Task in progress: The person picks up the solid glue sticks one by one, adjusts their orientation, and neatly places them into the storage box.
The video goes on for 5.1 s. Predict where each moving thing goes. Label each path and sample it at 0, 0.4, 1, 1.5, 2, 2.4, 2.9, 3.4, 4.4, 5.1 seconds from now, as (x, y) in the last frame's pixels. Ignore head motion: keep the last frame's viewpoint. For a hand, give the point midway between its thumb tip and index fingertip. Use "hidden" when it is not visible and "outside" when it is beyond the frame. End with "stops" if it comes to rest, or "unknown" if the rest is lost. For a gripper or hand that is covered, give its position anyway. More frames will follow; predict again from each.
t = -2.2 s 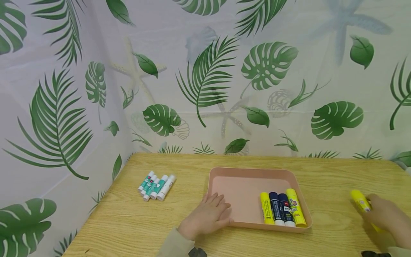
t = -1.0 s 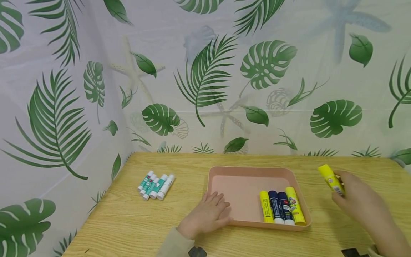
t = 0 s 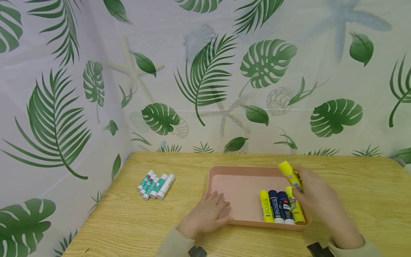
yellow glue stick: (292, 178) (270, 176) (259, 182) (255, 192) (254, 200) (253, 202) (251, 203) (250, 203) (257, 205) (256, 203)
right hand: (291, 173) (271, 172) (260, 177) (256, 186) (256, 196) (255, 197) (250, 199) (250, 204) (245, 184) (256, 190)

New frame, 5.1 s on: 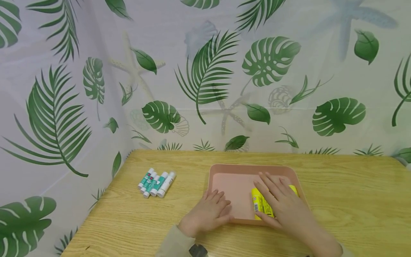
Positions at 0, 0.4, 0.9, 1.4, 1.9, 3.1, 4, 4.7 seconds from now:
pink storage tray: (259, 194) (259, 194) (259, 194) (259, 194) (256, 193) (250, 190) stops
right hand: (257, 190) (272, 190) (283, 195) (285, 199) (283, 198) (276, 195) unknown

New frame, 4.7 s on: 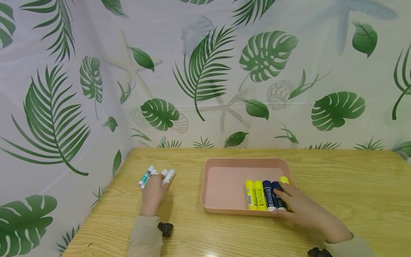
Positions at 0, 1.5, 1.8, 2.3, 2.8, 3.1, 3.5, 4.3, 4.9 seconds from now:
white glue stick: (167, 181) (167, 182) (169, 182) (172, 182) (173, 182) (173, 183) (173, 184) (174, 180) (176, 179)
left hand: (177, 176) (178, 175) (179, 174) (180, 175) (181, 178) (181, 179) (182, 180) (183, 176) (186, 176)

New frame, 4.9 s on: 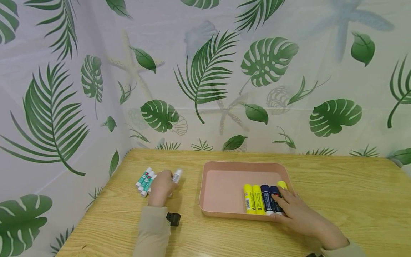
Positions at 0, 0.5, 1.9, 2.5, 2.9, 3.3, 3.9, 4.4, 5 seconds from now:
white glue stick: (175, 181) (179, 181) (191, 181) (197, 181) (201, 183) (204, 185) (207, 188) (210, 190) (213, 192)
left hand: (185, 178) (188, 178) (198, 180) (203, 180) (208, 182) (210, 184) (214, 185) (217, 186) (219, 189)

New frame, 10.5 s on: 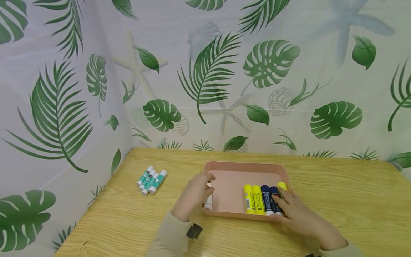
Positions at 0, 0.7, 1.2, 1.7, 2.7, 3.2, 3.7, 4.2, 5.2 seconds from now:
left hand: (220, 179) (206, 174) (206, 166) (204, 163) (190, 164) (184, 165) (177, 170) (174, 172) (173, 174)

